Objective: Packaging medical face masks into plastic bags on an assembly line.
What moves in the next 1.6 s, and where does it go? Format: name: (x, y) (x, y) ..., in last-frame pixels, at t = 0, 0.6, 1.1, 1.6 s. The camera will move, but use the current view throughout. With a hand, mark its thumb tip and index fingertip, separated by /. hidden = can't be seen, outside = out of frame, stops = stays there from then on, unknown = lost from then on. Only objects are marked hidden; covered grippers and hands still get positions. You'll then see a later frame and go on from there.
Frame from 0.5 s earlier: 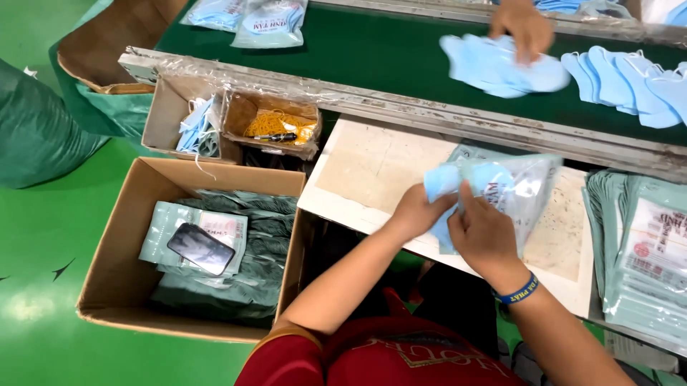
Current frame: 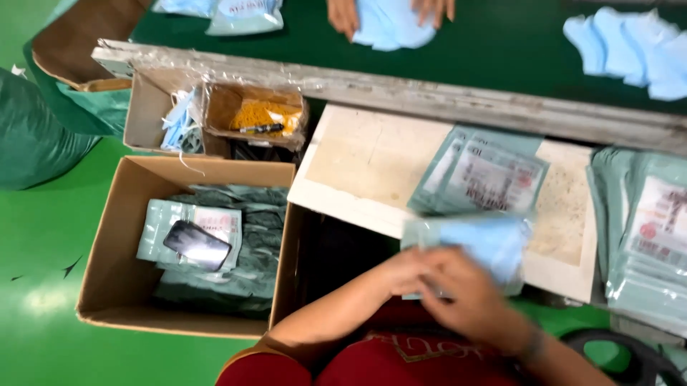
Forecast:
stack of blue face masks: (483, 247) (465, 296) (466, 294) (448, 247)
printed plastic mask bag: (470, 251) (457, 287) (466, 284) (452, 235)
left hand: (443, 258)/(460, 246) (442, 307)/(449, 304) (458, 268)/(450, 253) (441, 225)/(436, 219)
right hand: (427, 281)/(433, 259) (468, 281)/(460, 262) (475, 265)/(474, 256) (552, 237)/(547, 232)

